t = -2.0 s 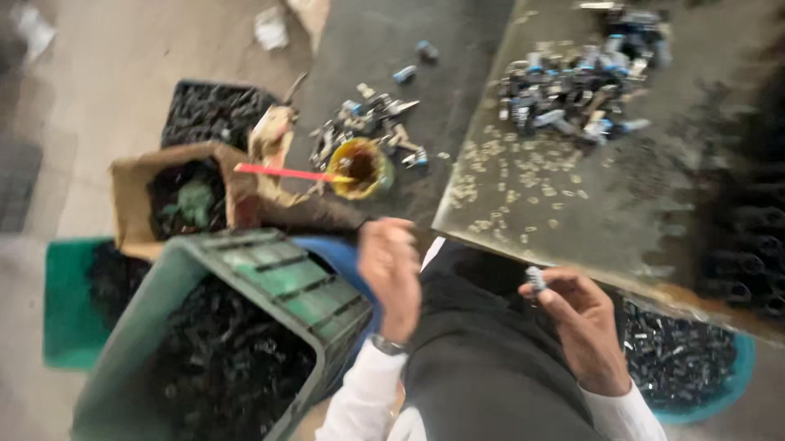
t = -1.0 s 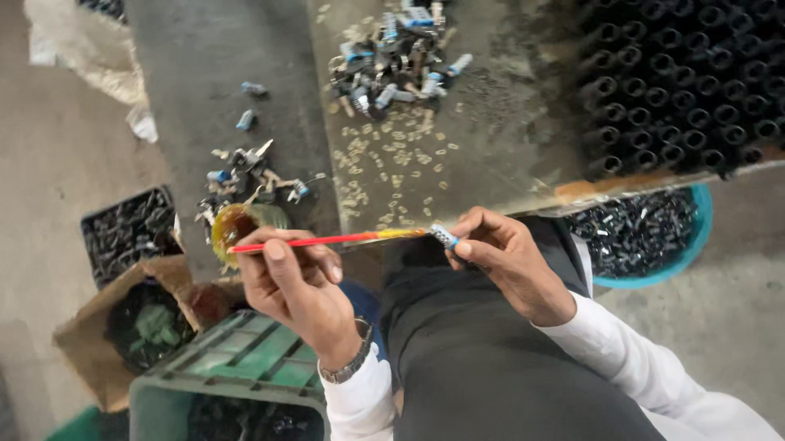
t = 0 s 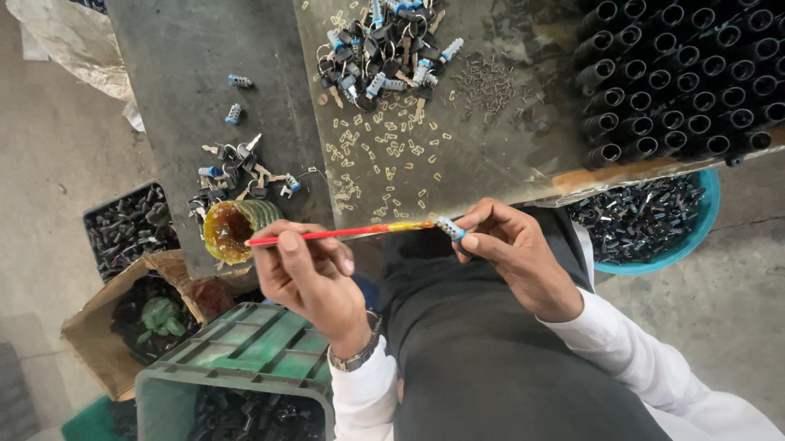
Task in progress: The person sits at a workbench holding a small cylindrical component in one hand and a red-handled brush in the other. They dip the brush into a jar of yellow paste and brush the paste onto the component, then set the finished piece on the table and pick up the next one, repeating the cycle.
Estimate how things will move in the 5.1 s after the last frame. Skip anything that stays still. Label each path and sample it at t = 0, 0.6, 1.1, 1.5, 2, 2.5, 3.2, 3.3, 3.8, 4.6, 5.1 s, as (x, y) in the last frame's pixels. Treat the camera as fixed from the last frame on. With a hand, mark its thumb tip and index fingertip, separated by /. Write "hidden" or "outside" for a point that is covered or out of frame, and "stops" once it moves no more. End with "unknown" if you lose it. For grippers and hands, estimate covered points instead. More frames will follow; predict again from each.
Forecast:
red-handled brush: (341, 233) (177, 254) (188, 237) stops
silver-blue lock cylinder with keys: (451, 229) (579, 210) hidden hidden hidden hidden hidden hidden hidden hidden hidden
silver-blue lock cylinder with keys: (375, 85) (375, 85) (375, 85) (414, 155) (520, 221) (515, 222) (484, 217) (484, 217) (481, 221) (478, 229) (479, 229)
left hand: (281, 235)/(301, 234) (135, 267)/(144, 266) (375, 104)/(364, 89) (430, 150)/(418, 144) (506, 142)/(508, 114) (494, 206)/(489, 174) (476, 212)/(472, 201) (474, 208)/(470, 197) (466, 209)/(462, 200) (460, 217)/(455, 211) (456, 219)/(451, 211)
right hand: (468, 240)/(462, 232) (580, 210)/(580, 202) (575, 187)/(580, 162) (506, 221)/(523, 181) (532, 225)/(523, 235) (542, 232)/(524, 227) (508, 210)/(491, 217) (505, 202)/(489, 218) (496, 203)/(480, 217) (490, 210)/(477, 225) (487, 210)/(474, 226)

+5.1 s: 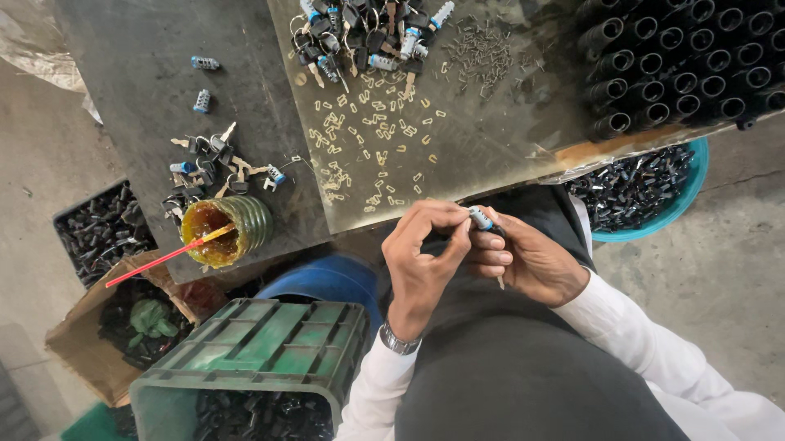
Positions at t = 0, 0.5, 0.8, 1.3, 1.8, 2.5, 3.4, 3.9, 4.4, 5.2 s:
red-handled brush: (169, 256) (169, 256) (169, 256) (169, 256) (169, 256) (279, 265) (348, 244) (175, 277) stops
silver-blue lock cylinder with keys: (481, 219) (483, 218) (483, 224) (466, 232) (446, 251) (431, 244) (471, 235) (575, 199) (576, 210) hidden
left hand: (462, 222)/(457, 215) (463, 221)/(460, 213) (467, 226)/(460, 217) (459, 239)/(451, 221) (190, 292)/(200, 284) (181, 310)/(218, 292) (283, 274)/(308, 262) (137, 333)/(129, 335) (683, 425)/(683, 381) (586, 311)/(584, 298)
right hand: (493, 207)/(480, 225) (495, 203)/(487, 227) (494, 210)/(481, 228) (499, 208)/(465, 222) (461, 259)/(439, 257) (451, 252)/(444, 250) (490, 249)/(483, 240) (588, 212)/(578, 204) (582, 218)/(572, 214) (717, 187)/(749, 183)

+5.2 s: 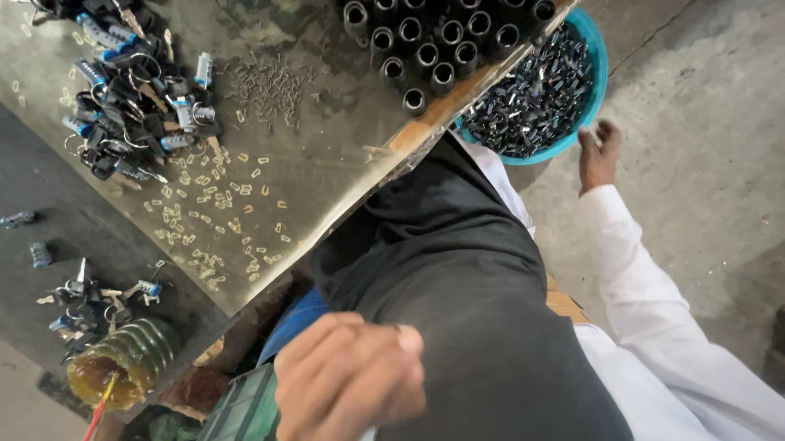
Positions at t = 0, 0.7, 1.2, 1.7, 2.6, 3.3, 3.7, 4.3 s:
silver-blue lock cylinder with keys: (177, 142) (177, 142) (216, 199) (364, 240) (366, 228) (353, 202) (352, 208) (338, 234)
left hand: (407, 345)/(395, 336) (182, 225)/(155, 210) (224, 206)/(203, 195) (275, 163)/(252, 125) (301, 204)/(271, 176) (292, 257)/(282, 255) (303, 262)/(290, 256) (308, 270)/(288, 270)
right hand: (573, 97)/(601, 78) (350, 291)/(332, 278) (358, 289)/(342, 267) (349, 262)/(345, 267) (369, 231)/(354, 247) (362, 218)/(356, 217) (359, 222)/(354, 218) (346, 247)/(343, 234)

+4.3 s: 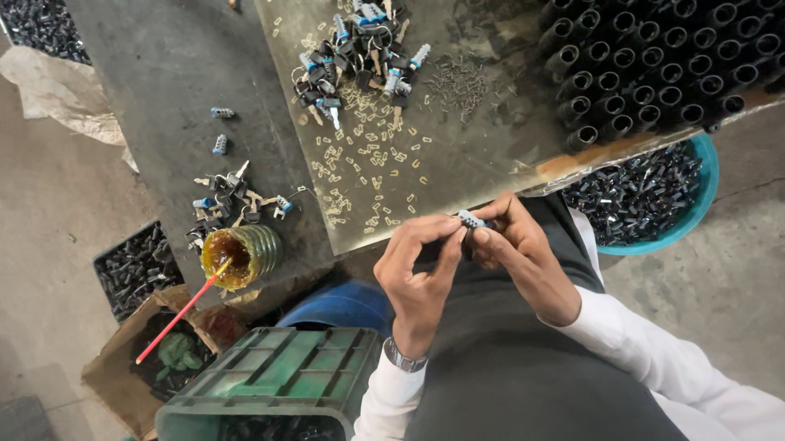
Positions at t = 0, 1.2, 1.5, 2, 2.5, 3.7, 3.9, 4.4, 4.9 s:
red-handled brush: (183, 311) (183, 311) (183, 311) (185, 299) (211, 310) (220, 308) (220, 310) stops
silver-blue lock cylinder with keys: (471, 220) (473, 238) (437, 261) (433, 256) (436, 238) (434, 232) (433, 233) (433, 230) (438, 229)
left hand: (458, 232)/(449, 223) (453, 248)/(445, 237) (208, 314)/(202, 310) (154, 328)/(164, 323) (191, 341)/(199, 334) (189, 346)/(213, 341) (194, 341)/(214, 336) (202, 341)/(206, 329) (207, 343)/(207, 334)
right hand: (483, 230)/(479, 221) (492, 242)/(494, 228) (453, 267)/(447, 258) (447, 269)/(445, 254) (452, 248)/(451, 235) (450, 242)/(449, 230) (448, 240)/(446, 228) (449, 239)/(448, 226) (452, 237)/(450, 223)

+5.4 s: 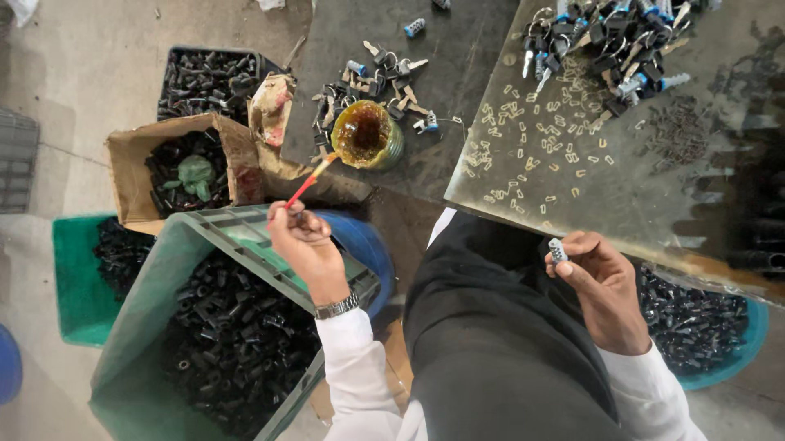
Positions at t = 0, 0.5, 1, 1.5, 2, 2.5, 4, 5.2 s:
red-handled brush: (309, 183) (289, 185) (298, 192) (310, 203) (305, 205) (299, 196) (435, 217) (510, 252)
silver-blue lock cylinder with keys: (558, 251) (560, 254) (565, 256) (565, 259) (569, 264) (564, 263) (567, 269) (605, 284)
left hand: (273, 204)/(279, 198) (255, 203)/(265, 201) (263, 205)/(272, 202) (276, 213)/(286, 212) (267, 221)/(283, 223) (262, 208)/(279, 210) (386, 212)/(405, 211) (480, 239)/(487, 232)
right hand: (561, 265)/(568, 253) (563, 269)/(570, 256) (568, 273)/(576, 262) (569, 275)/(578, 264) (573, 278)/(581, 268) (568, 279)/(575, 269) (574, 287)/(570, 279) (606, 303)/(612, 293)

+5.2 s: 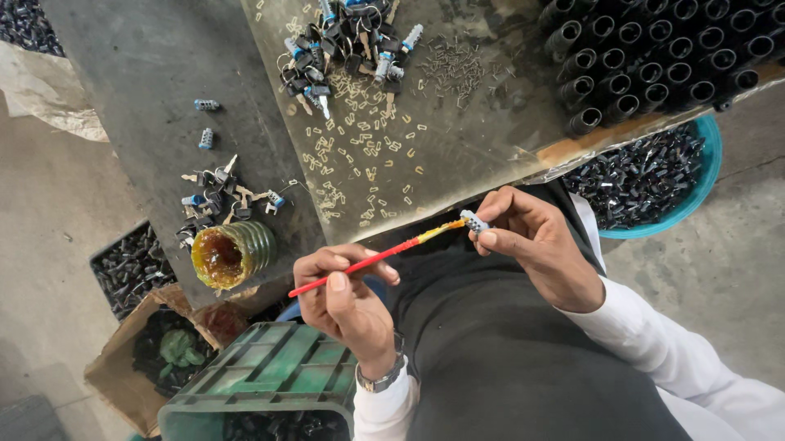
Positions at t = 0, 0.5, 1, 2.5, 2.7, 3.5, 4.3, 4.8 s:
red-handled brush: (378, 257) (382, 259) (382, 264) (206, 313) stops
silver-blue lock cylinder with keys: hidden hidden hidden (324, 102) (308, 119) (479, 187) (549, 167) (528, 158)
left hand: (334, 273)/(340, 260) (331, 267)/(341, 260) (341, 273)/(347, 266) (337, 96)/(320, 110) (313, 111)/(303, 124) (495, 232)/(488, 233) (487, 185)/(465, 143) (443, 202)/(439, 193)

